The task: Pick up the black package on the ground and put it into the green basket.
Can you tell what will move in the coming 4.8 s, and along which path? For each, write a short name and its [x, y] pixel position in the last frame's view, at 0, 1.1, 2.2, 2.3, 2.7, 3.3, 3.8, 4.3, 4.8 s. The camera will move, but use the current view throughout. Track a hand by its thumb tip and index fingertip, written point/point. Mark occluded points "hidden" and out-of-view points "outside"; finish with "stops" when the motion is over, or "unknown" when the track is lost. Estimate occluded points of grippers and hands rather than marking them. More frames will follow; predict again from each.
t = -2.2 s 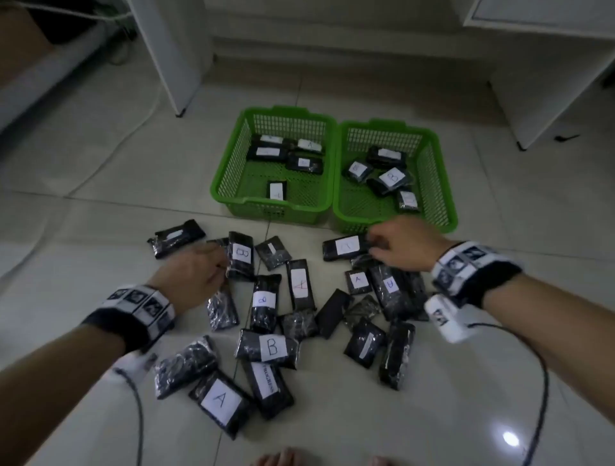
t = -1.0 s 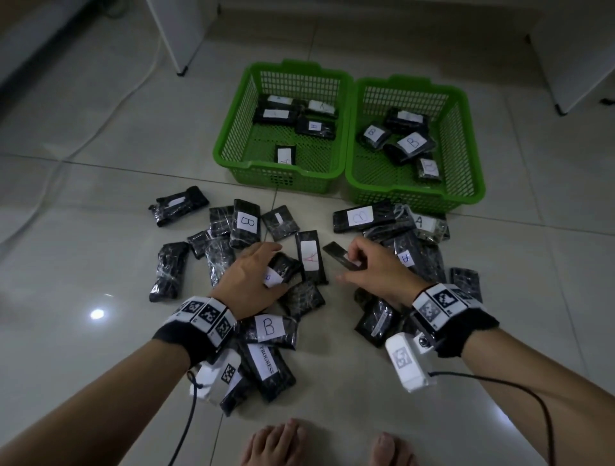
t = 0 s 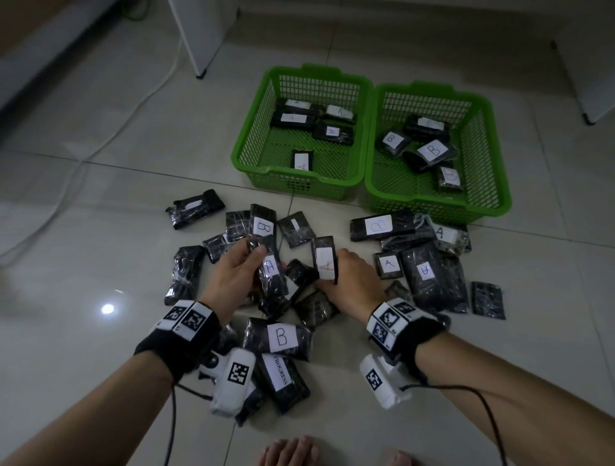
slim black package, small A label: [270, 269] [289, 151] [282, 164] stops
black package, red A label: [325, 259] [328, 153] [333, 167] stops
rounded black package, B label: [294, 280] [294, 280] [288, 273] [290, 267] [247, 251] [323, 148] [407, 173] [405, 175] [397, 178]
wide black package, large B label: [279, 337] [279, 337] [279, 337] [279, 337] [274, 335] [409, 171] [428, 197] stops
left hand: [264, 248]/[271, 253] [294, 160]/[291, 158] [291, 294]/[289, 265] [288, 289]/[288, 258] [251, 274]/[238, 241] [325, 151]/[315, 141] [404, 174]/[413, 170] [403, 191]/[402, 184] [372, 247]/[369, 218]
right hand: [318, 280]/[336, 265] [312, 173]/[318, 172] [298, 292]/[294, 261] [300, 288]/[301, 246] [282, 360]/[291, 326] [413, 197]/[430, 174] [447, 192]/[448, 198] [442, 239]/[449, 239] [419, 276]/[434, 264]

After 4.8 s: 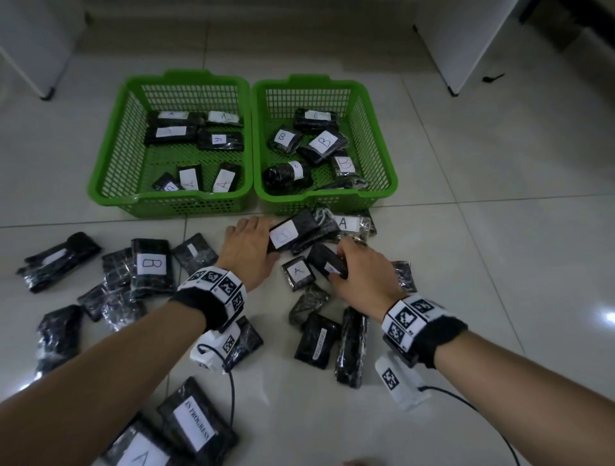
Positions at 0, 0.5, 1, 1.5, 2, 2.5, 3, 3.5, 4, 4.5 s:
long black package, faint B label: [290, 232] [269, 225] [291, 157] [317, 135] hidden hidden hidden hidden hidden hidden
large flat black package, small A label: [328, 262] [340, 231] [373, 178] [330, 165] [183, 166] [203, 189] [196, 187] [196, 187] [196, 187] hidden
glossy black package, large A label: [317, 235] [317, 235] [317, 235] [317, 235] [317, 235] [294, 235] [252, 232] [242, 181] [202, 156] [182, 175]
small square black package, A label and thin sticker: [194, 253] [194, 253] [194, 253] [194, 253] [194, 253] [194, 253] [201, 253] [171, 219] [144, 161] [148, 181]
left hand: [280, 254]/[271, 224] [260, 245]/[253, 226] [284, 165]/[272, 156] [279, 157]/[280, 155] [171, 160]/[169, 147] [185, 177]/[177, 176] [202, 269]/[191, 247] [150, 217]/[163, 216] [120, 149]/[127, 140] [117, 180]/[128, 190]
right hand: [329, 273]/[340, 258] [343, 229]/[347, 226] [378, 196]/[388, 174] [342, 187]/[345, 165] [283, 221]/[265, 208] [314, 256]/[293, 231] [257, 217]/[242, 222] [255, 192]/[255, 170] [198, 175]/[209, 148] [177, 193]/[175, 186]

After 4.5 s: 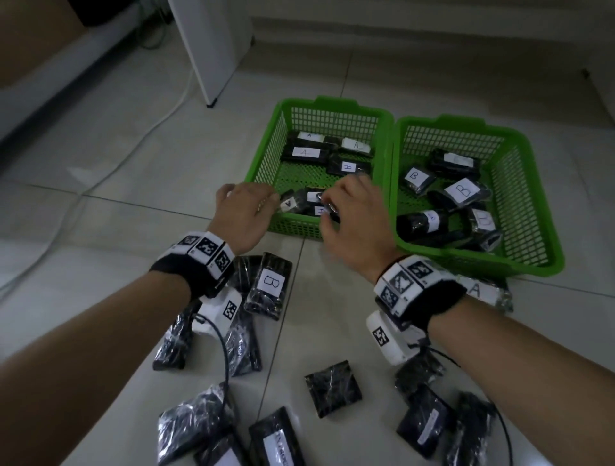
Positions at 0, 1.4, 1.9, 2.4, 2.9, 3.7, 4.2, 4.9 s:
black package, bold B label: [270, 284] [365, 226] [432, 201] [442, 208] [436, 220] [436, 220] [436, 220] hidden
plastic-wrapped black package, A label: [246, 272] [295, 203] [332, 194] [344, 207] [340, 211] stops
long black package, B label and thin sticker: [193, 251] [193, 251] [193, 251] [193, 251] [206, 246] [207, 244] [322, 205] [441, 210]
slim black package, small B label: [235, 322] [235, 322] [234, 311] [233, 304] [232, 298] [271, 300] [395, 225] [505, 236]
left hand: [268, 197]/[271, 206] [275, 202]/[277, 183] [316, 191]/[322, 174] [332, 209]/[327, 214] [201, 278]/[200, 241] [209, 251]/[210, 243] [328, 222]/[322, 201] [429, 232]/[433, 196]
right hand: [318, 222]/[317, 214] [365, 247]/[379, 213] [427, 223]/[443, 203] [413, 238]/[420, 227] [279, 303]/[266, 286] [275, 330]/[288, 301] [407, 257]/[418, 237] [518, 256]/[527, 240]

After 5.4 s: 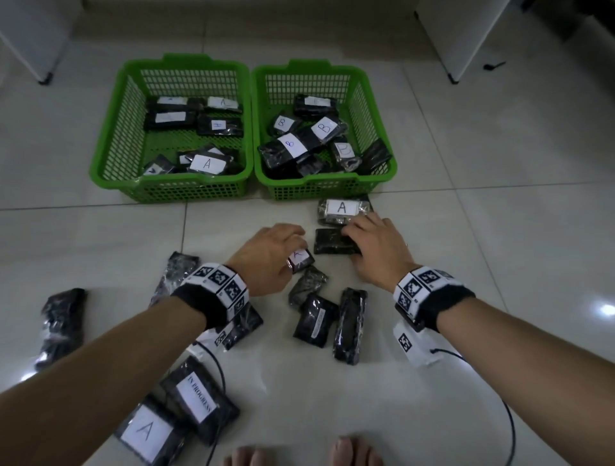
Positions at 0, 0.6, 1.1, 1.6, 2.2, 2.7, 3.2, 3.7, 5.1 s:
tiny black package, A label: [300, 258] [290, 244] [199, 190] [149, 160] hidden hidden hidden hidden hidden
long black package, notched A label: [337, 241] [341, 216] [280, 191] [206, 146] [210, 156] stops
shiny wrapped black package, B label: [175, 277] [175, 277] [175, 277] [175, 277] [175, 277] [139, 279] [163, 213] [321, 101] [343, 149]
long crinkled black package, B label: [61, 328] [61, 328] [61, 328] [61, 328] [55, 317] [50, 307] [87, 240] [226, 112] [325, 126]
thick clear-wrapped package, A label: [344, 209] [344, 209] [344, 209] [344, 209] [344, 209] [344, 209] [344, 209] [344, 209] [357, 209]
small narrow black package: [361, 253] [361, 253] [361, 253] [361, 253] [361, 253] [361, 253] [361, 253] [361, 253] [377, 249]
left hand: [287, 271]/[304, 250] [274, 233]/[278, 238] [196, 204]/[191, 190] [145, 165]/[153, 157] [87, 237]/[96, 227] [66, 303]/[55, 294] [84, 229]/[103, 220] [233, 136]/[218, 112] [336, 229]/[345, 207]
right hand: [355, 259]/[347, 238] [341, 221]/[343, 215] [276, 212]/[286, 186] [208, 163]/[215, 150] [183, 250]/[158, 234] [158, 272]/[148, 267] [183, 237]/[180, 198] [327, 121]/[336, 104] [365, 268]/[385, 258]

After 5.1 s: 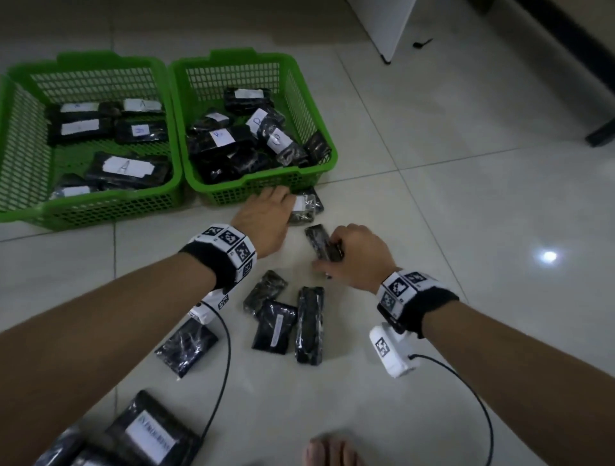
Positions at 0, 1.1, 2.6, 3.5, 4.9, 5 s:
thick clear-wrapped package, A label: [302, 205] [87, 140] [65, 172] stops
small narrow black package: [324, 245] [184, 173] hidden hidden hidden hidden
wide shiny black package, B label: [60, 449] [60, 449] [46, 451] [6, 368] [247, 122] hidden
black package, IN PROGRESS label: [153, 434] [153, 434] [153, 434] [103, 365] [286, 126] hidden
left hand: [284, 228]/[290, 203] [90, 173]/[60, 155] [59, 448]/[40, 404] outside [247, 117]/[245, 118] [246, 118]/[240, 131]
right hand: [318, 263]/[338, 250] [209, 187]/[216, 177] [84, 389]/[74, 365] [87, 362]/[89, 364] [290, 132]/[296, 145] [303, 130]/[304, 139]

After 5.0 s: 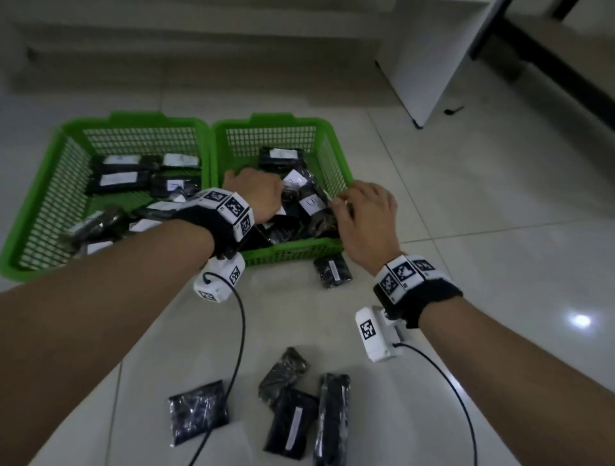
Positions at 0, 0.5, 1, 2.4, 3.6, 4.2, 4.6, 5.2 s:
small square black package, A label: [380, 329] [379, 320] [387, 300] [138, 220] hidden hidden hidden hidden
wide black package, large A label: outside outside outside outside outside [83, 246] [107, 220] [136, 237]
square glossy black package, A label: [199, 411] [199, 411] [199, 411] [199, 411] [173, 374] [194, 286] [145, 220] [142, 217]
left hand: [280, 184]/[272, 193] [344, 283]/[347, 273] [332, 273]/[337, 264] [81, 251]/[83, 229] outside/[77, 457] [95, 275]/[54, 240] [102, 228]/[84, 221] [132, 280]/[126, 251]
right hand: [339, 202]/[338, 208] [372, 337]/[390, 315] [398, 322]/[387, 301] [126, 240]/[145, 216] [169, 383]/[159, 381] [197, 294]/[181, 269] [145, 235]/[138, 201] [172, 247]/[178, 232]

